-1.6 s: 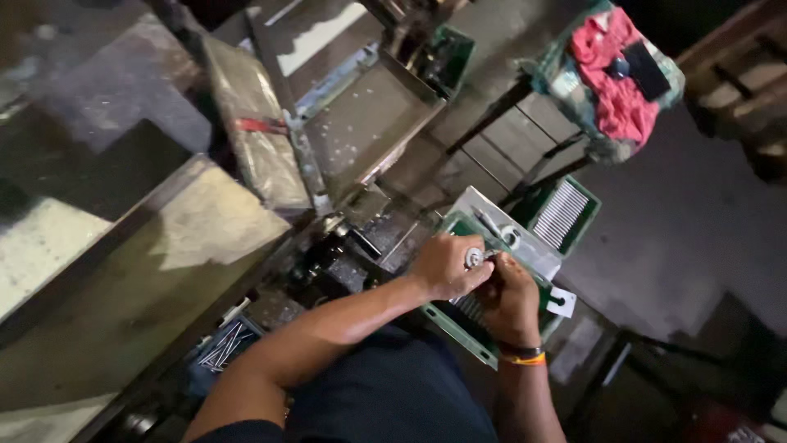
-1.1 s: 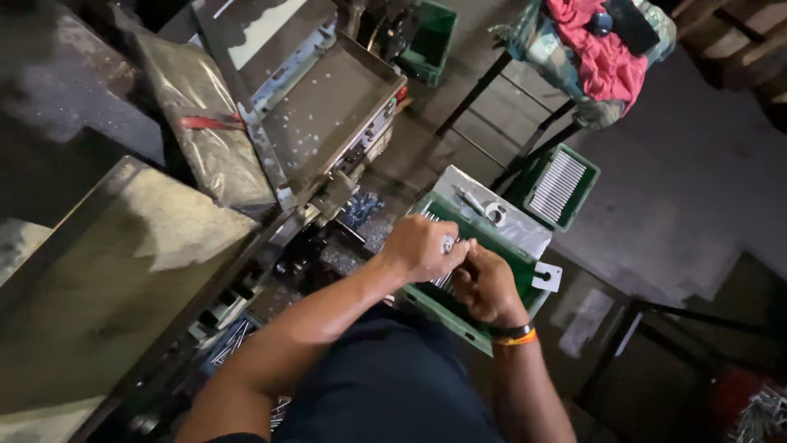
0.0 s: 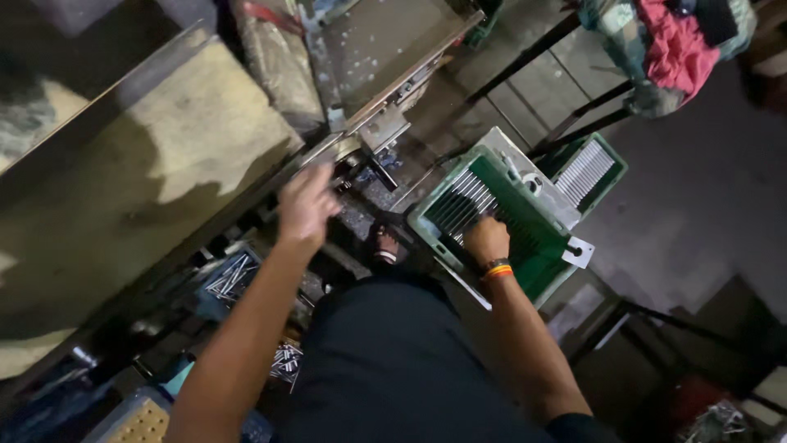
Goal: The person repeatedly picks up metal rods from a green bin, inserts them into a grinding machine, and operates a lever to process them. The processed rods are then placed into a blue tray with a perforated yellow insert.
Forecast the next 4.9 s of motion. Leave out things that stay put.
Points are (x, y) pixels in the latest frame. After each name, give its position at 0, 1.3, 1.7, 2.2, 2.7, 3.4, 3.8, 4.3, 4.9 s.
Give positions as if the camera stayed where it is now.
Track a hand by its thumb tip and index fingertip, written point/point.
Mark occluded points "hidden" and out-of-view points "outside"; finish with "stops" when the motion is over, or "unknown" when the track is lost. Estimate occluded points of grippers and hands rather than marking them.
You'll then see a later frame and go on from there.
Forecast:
round steel clamp with screw: hidden outside outside outside outside outside outside (180, 412) (254, 323)
steel rod: hidden hidden hidden hidden hidden outside outside (208, 424) (271, 340)
left hand: (324, 169)/(326, 177) outside outside outside outside outside outside (140, 429)/(168, 393) (240, 313)/(257, 325)
right hand: (471, 230)/(480, 226) outside outside outside outside outside outside outside/(177, 436) (279, 310)/(280, 333)

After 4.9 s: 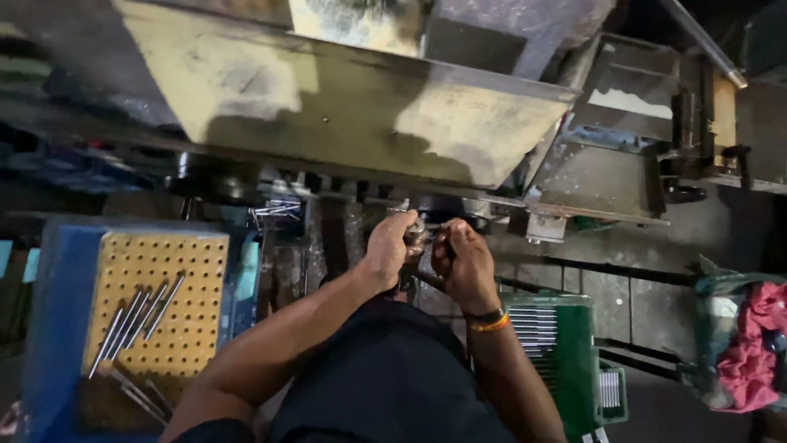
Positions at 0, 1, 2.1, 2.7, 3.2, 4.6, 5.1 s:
round steel clamp with screw: (412, 226) hidden hidden hidden outside outside outside
round steel clamp with screw: hidden hidden outside outside outside hidden (631, 222)
steel rod: (409, 246) hidden outside outside outside outside outside
steel rod: hidden hidden outside outside outside hidden (616, 234)
long steel lever: (703, 39) (703, 39) (639, 5) (638, 7) (643, 27) (652, 54) (652, 54)
thin metal tightening pin: (437, 230) (622, 190) hidden (642, 50) (642, 66) hidden hidden
left hand: (410, 214)/(413, 229) outside/(505, 42) outside outside outside outside (644, 247)/(628, 234)
right hand: (462, 223)/(448, 238) (628, 187)/(614, 203) (654, 68)/(659, 44) (655, 46)/(668, 38) (655, 57)/(676, 49) (507, 265)/(518, 247) (580, 284)/(569, 288)

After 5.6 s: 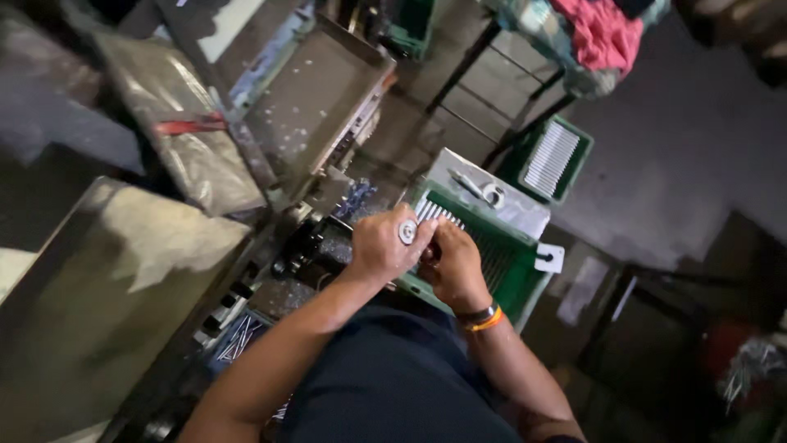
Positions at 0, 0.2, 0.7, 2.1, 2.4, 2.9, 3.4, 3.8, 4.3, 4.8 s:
round steel clamp with screw: (407, 231) (428, 234) (495, 164) outside outside outside outside outside outside outside
steel rod: (407, 233) (426, 236) (494, 165) hidden hidden hidden hidden hidden hidden hidden
thin metal tightening pin: hidden hidden (535, 187) hidden hidden hidden hidden hidden outside outside
left hand: (433, 217)/(410, 224) (453, 220)/(428, 226) (528, 170)/(509, 176) outside outside outside outside outside outside outside
right hand: (442, 217)/(432, 235) (451, 220)/(444, 240) (535, 183)/(518, 204) (300, 235)/(307, 220) outside outside outside outside outside outside

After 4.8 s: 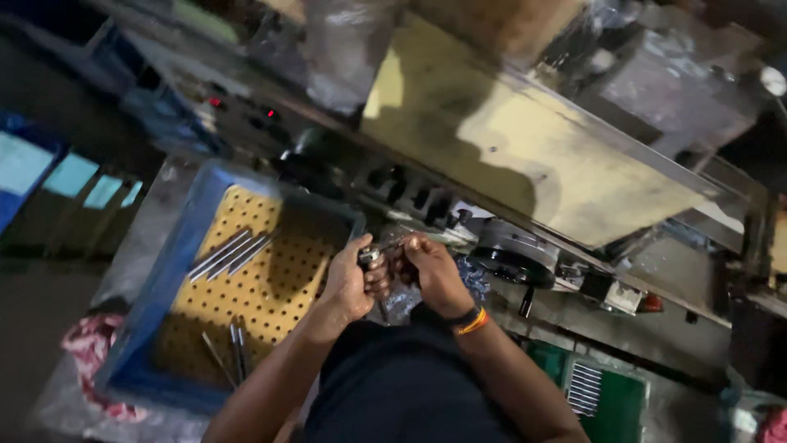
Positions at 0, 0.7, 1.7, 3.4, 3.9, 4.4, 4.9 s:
round steel clamp with screw: (368, 256) hidden hidden hidden hidden hidden outside
steel rod: hidden hidden hidden outside outside outside (528, 9)
steel rod: (378, 293) hidden hidden (598, 86) (563, 48) (564, 35) (552, 1)
long steel lever: hidden outside outside outside outside (783, 149) (781, 158)
thin metal tightening pin: (393, 246) (514, 278) hidden (709, 292) (779, 222) (776, 197) (777, 204)
black handwheel with handle: hidden (363, 182) (358, 186) (308, 184) stops
left hand: (368, 235)/(368, 267) (498, 282)/(488, 291) (357, 206)/(343, 225) (604, 96)/(598, 78) outside/(542, 1) outside outside
right hand: (409, 238)/(401, 255) (514, 267)/(514, 283) (624, 333)/(623, 346) (705, 276)/(693, 283) outside outside outside

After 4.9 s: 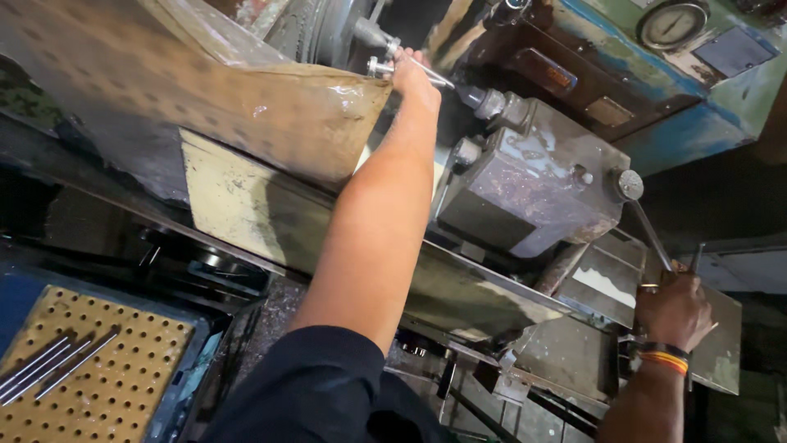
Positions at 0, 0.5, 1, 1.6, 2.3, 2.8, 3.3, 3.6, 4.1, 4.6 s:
round steel clamp with screw: (374, 66) (368, 57) (371, 63) (468, 216) outside outside outside outside outside hidden
round steel clamp with screw: (392, 47) (385, 36) (388, 43) (410, 59) (457, 95) hidden hidden hidden hidden hidden
steel rod: (406, 75) (405, 64) (406, 70) hidden hidden outside outside outside outside outside
steel rod: (427, 69) (419, 57) (420, 63) (439, 77) (479, 106) hidden hidden hidden hidden hidden
long steel lever: (652, 236) (658, 235) (661, 247) (676, 254) (676, 254) hidden hidden hidden hidden hidden
thin metal tightening pin: (648, 287) hidden hidden hidden hidden hidden outside hidden hidden hidden
left hand: (395, 48)/(397, 51) (387, 40)/(395, 46) (388, 45)/(396, 46) (427, 21)/(427, 30) outside outside outside outside outside (487, 382)/(482, 379)
right hand: (656, 288)/(679, 283) (657, 304)/(700, 300) (660, 312)/(721, 299) (506, 429)/(515, 410) outside outside outside outside outside outside

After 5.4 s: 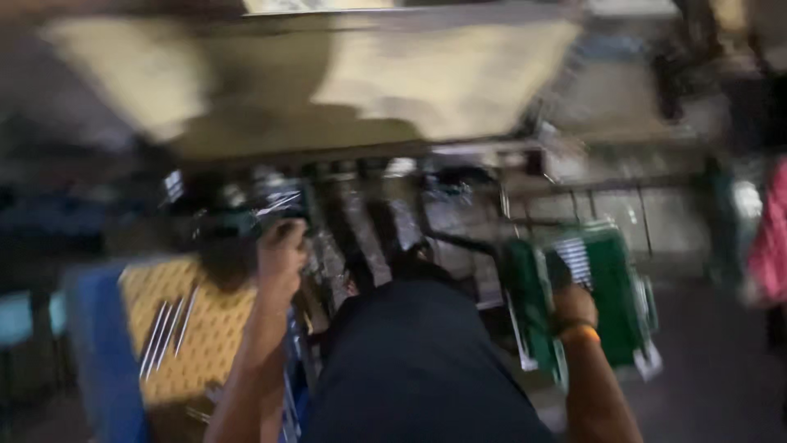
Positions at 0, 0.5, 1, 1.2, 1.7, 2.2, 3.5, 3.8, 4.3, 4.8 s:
round steel clamp with screw: hidden (77, 431) outside outside (155, 381) (181, 325) hidden hidden hidden hidden
steel rod: hidden hidden hidden (184, 332) (178, 367) (207, 349) hidden hidden hidden hidden
left hand: (298, 225)/(299, 227) (90, 420)/(82, 410) outside outside/(166, 437) (141, 376)/(160, 364) (164, 306)/(179, 340) (179, 221)/(194, 238) (184, 223)/(192, 243) stops
right hand: (554, 296)/(559, 297) (308, 257)/(308, 249) (172, 332)/(155, 328) (203, 324)/(197, 318) (204, 347)/(190, 356) (208, 274)/(204, 291) (497, 193)/(507, 196) (501, 198)/(510, 202) (503, 193)/(513, 200) (504, 191)/(513, 203)

